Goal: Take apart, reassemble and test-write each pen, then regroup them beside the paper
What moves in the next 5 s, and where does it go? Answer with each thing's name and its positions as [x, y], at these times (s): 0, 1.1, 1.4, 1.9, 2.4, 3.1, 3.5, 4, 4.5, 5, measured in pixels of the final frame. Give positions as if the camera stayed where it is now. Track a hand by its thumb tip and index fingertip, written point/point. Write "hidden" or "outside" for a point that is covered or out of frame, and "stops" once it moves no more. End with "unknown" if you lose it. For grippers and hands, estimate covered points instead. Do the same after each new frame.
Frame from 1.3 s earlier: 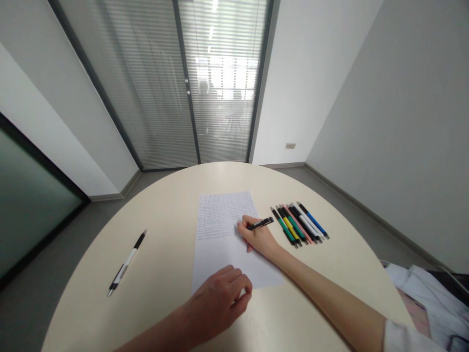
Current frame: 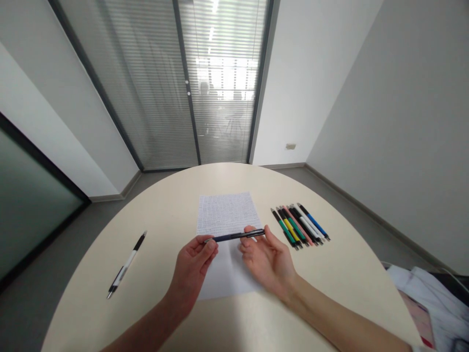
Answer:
black ballpoint pen: [237, 236] [321, 218] stops
white pen with black grip: [127, 265] [127, 265] [127, 265] [127, 265] [170, 251] [221, 234] [235, 238] [238, 236] [242, 237] [251, 246]
left hand: [217, 241]/[212, 240] [213, 240]/[216, 232] [215, 241]/[218, 234] [210, 236]/[214, 232] [145, 236]/[145, 238] [197, 230]/[198, 224] [218, 242]/[218, 235] [218, 241]/[218, 235] [223, 242]/[225, 238] [226, 250]/[225, 253]
right hand: [263, 225]/[248, 229] [316, 216]/[319, 219] [315, 217]/[318, 219] [316, 214]/[321, 219] [289, 212]/[288, 211] [246, 252]/[245, 242] [248, 240]/[244, 232] [248, 239]/[244, 232] [249, 237]/[243, 234] [243, 242]/[238, 244]

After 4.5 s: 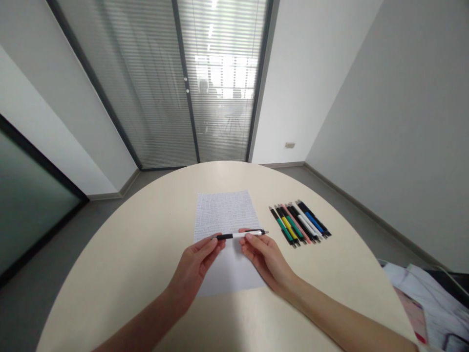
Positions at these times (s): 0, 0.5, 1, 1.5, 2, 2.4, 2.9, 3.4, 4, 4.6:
white pen with black grip: [239, 235] [248, 244] [247, 245] [248, 244] [249, 243] [249, 241] [252, 240] [255, 238] [256, 237] [253, 243]
left hand: [220, 239]/[222, 236] [223, 247]/[223, 250] [219, 246]/[220, 261] [220, 246]/[221, 253] [221, 249]/[224, 245] [221, 247]/[222, 244] [225, 247]/[225, 251] [217, 241]/[218, 239] [210, 247]/[217, 232] [221, 251]/[224, 254]
right hand: [246, 235]/[240, 232] [241, 240]/[235, 241] [240, 243]/[233, 243] [242, 241]/[235, 241] [243, 240]/[237, 241] [243, 240]/[237, 240] [242, 241]/[243, 240] [245, 237]/[246, 236] [245, 235]/[246, 233] [243, 246]/[244, 241]

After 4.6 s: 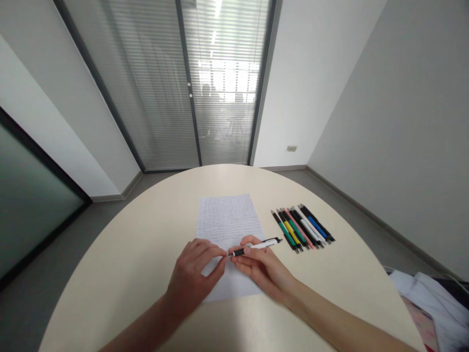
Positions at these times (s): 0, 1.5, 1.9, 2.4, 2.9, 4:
white pen with black grip: [255, 247] [265, 246] [263, 252] [274, 237] [269, 237] [246, 266]
small pen spring: [227, 256] hidden hidden [218, 249] stops
thin black ink refill: hidden [233, 244] [228, 247] [232, 261] [231, 265] [226, 261]
left hand: [223, 256]/[226, 258] [229, 256]/[231, 252] [226, 250]/[230, 251] [229, 256]/[229, 267] [230, 260]/[228, 271] [235, 295]/[228, 308]
right hand: [245, 251]/[245, 245] [252, 247]/[256, 244] [251, 250]/[255, 247] [260, 232]/[262, 228] [253, 236]/[254, 230] [246, 271]/[235, 264]

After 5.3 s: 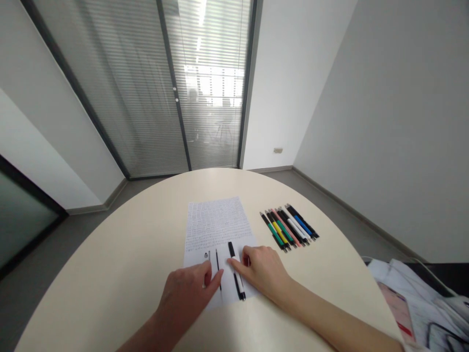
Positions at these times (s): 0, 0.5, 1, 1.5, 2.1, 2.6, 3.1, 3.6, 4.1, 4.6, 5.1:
white pen with black grip: [237, 271] [240, 270] [241, 269] [234, 285] [227, 279] [235, 259] [234, 261] [233, 265] [226, 275] [225, 275] [225, 271]
small pen spring: [210, 256] [210, 256] [210, 256] [210, 256] [210, 256] [210, 256] [207, 256] [209, 253] [197, 249] [200, 253] hidden
thin black ink refill: [218, 269] [212, 272] [215, 273] [188, 249] [209, 256] hidden hidden hidden hidden hidden hidden
left hand: [217, 269]/[205, 286] [211, 277]/[209, 282] [198, 278]/[208, 283] [193, 253]/[194, 251] [208, 268]/[214, 264] [200, 253]/[205, 242] [208, 258]/[213, 251] [207, 255]/[208, 252] [197, 246]/[188, 239] [198, 250]/[191, 242] [203, 253]/[195, 242]
right hand: [232, 258]/[246, 267] [238, 260]/[242, 270] [239, 261]/[246, 273] [234, 291]/[240, 296] [227, 283]/[230, 286] [236, 256]/[233, 267] [235, 257]/[233, 266] [233, 260]/[230, 265] [225, 272]/[217, 270] stops

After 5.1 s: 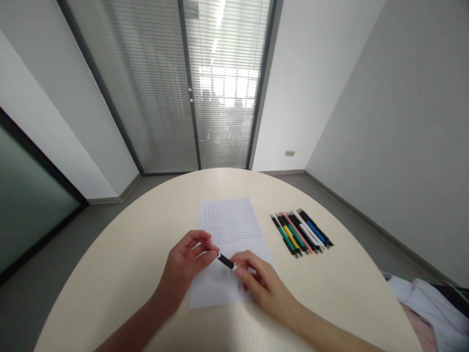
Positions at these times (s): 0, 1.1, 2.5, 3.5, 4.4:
white pen with black grip: [237, 270] [247, 258] [245, 264] [245, 267] [244, 243]
left hand: [216, 250]/[209, 239] [216, 252]/[219, 251] [222, 257]/[220, 253] [225, 259]/[222, 255] [223, 250]/[216, 261]
right hand: [236, 268]/[230, 267] [247, 253]/[241, 253] [241, 264]/[240, 267] [242, 259]/[244, 278] [270, 230]/[257, 234]

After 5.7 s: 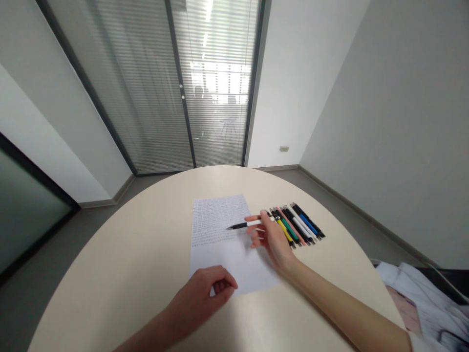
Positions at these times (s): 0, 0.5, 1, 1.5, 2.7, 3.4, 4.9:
white pen with black grip: [252, 223] [252, 229] [251, 227] [261, 222] [228, 235] [319, 214] [311, 219]
left hand: [230, 288]/[236, 291] [230, 288]/[237, 292] [230, 287]/[237, 292] [231, 285]/[237, 287] [209, 243]/[204, 239] [217, 254]/[218, 243] [241, 325]/[255, 287]
right hand: [256, 215]/[248, 221] [233, 227]/[242, 234] [234, 228]/[243, 236] [238, 222]/[247, 234] [254, 221]/[233, 230] [318, 211]/[318, 213] [230, 328]/[216, 292]

